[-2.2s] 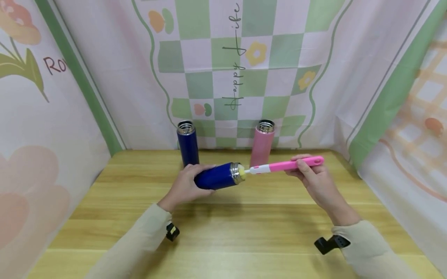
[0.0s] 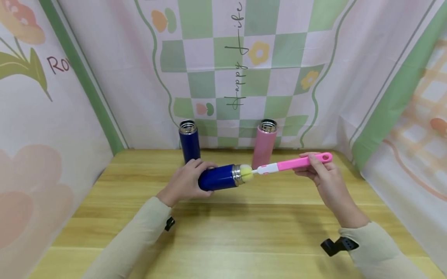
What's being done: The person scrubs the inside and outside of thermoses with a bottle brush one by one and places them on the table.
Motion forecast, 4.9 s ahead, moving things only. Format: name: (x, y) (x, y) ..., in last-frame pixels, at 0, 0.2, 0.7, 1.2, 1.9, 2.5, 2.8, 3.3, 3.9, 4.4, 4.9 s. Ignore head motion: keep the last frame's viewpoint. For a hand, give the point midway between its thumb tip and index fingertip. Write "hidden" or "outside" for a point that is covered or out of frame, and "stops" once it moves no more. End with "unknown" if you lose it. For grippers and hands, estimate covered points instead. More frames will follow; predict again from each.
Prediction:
blue thermos: (215, 178) (215, 178) (212, 178) (213, 178) (222, 179) (224, 178) (222, 178) (217, 178) (212, 177) (212, 178) (213, 181)
pink-handled sponge bottle brush: (277, 167) (279, 166) (279, 167) (272, 167) (256, 176) (257, 173) (255, 173) (261, 169) (274, 164) (284, 164) (289, 164)
left hand: (224, 180) (223, 180) (222, 180) (223, 180) (231, 181) (234, 181) (233, 181) (228, 180) (224, 179) (224, 181) (224, 183)
right hand: (314, 156) (316, 156) (315, 157) (307, 159) (285, 168) (277, 168) (281, 166) (293, 159) (307, 154) (318, 153) (323, 153)

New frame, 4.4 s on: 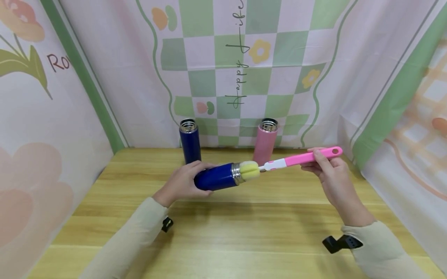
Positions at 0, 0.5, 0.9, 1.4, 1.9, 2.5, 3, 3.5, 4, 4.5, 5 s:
pink-handled sponge bottle brush: (285, 163) (290, 164) (295, 163) (308, 160) (302, 169) (294, 163) (292, 158) (294, 157) (294, 163) (296, 166) (295, 167)
right hand: (319, 152) (324, 152) (329, 152) (346, 149) (338, 154) (332, 152) (331, 151) (332, 152) stops

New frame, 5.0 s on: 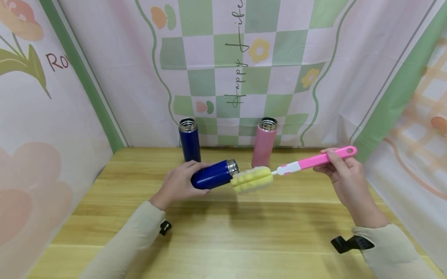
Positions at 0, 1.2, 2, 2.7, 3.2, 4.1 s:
pink-handled sponge bottle brush: (295, 166) (292, 157) (293, 156) (295, 162) (299, 163) (289, 156)
left hand: (220, 178) (222, 182) (222, 183) (219, 180) (220, 176) (221, 167)

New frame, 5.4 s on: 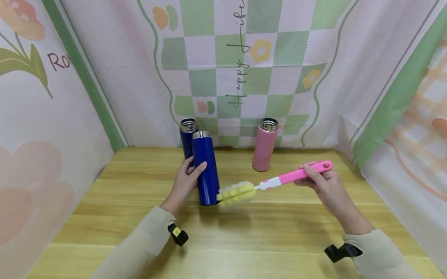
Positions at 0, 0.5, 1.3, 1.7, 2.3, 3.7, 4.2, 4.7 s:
blue thermos: (205, 169) (209, 172) (215, 183) (214, 184) (215, 181) (212, 172) stops
pink-handled sponge bottle brush: (276, 181) (277, 179) (283, 165) (286, 160) (291, 155) (281, 180) (280, 183) (279, 177)
left hand: (210, 158) (213, 161) (222, 170) (226, 175) (222, 170) (215, 160) (212, 161) (213, 163)
right hand: (311, 168) (312, 166) (321, 156) (325, 154) (330, 153) (318, 169) (315, 168) (315, 164)

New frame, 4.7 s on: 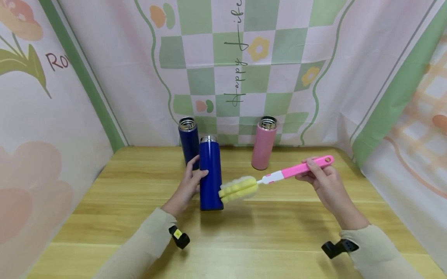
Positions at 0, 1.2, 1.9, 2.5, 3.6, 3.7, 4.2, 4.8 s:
pink-handled sponge bottle brush: (278, 176) (286, 158) (291, 153) (288, 155) (283, 174) (284, 176) (285, 177) (282, 169)
left hand: (212, 162) (220, 167) (221, 166) (221, 165) (214, 160) (213, 159) (211, 161) (218, 162)
right hand: (314, 162) (325, 153) (331, 151) (326, 154) (320, 163) (321, 164) (321, 164) (319, 158)

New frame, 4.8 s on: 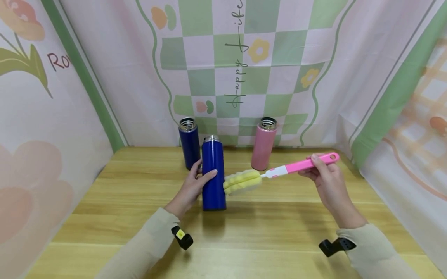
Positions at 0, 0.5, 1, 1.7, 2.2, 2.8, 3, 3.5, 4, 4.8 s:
pink-handled sponge bottle brush: (282, 170) (286, 159) (291, 152) (289, 155) (287, 159) (282, 166) (281, 170) (282, 182) (280, 189) (257, 194)
right hand: (318, 158) (325, 152) (331, 150) (327, 152) (325, 154) (320, 159) (319, 161) (317, 167) (315, 171) (290, 181)

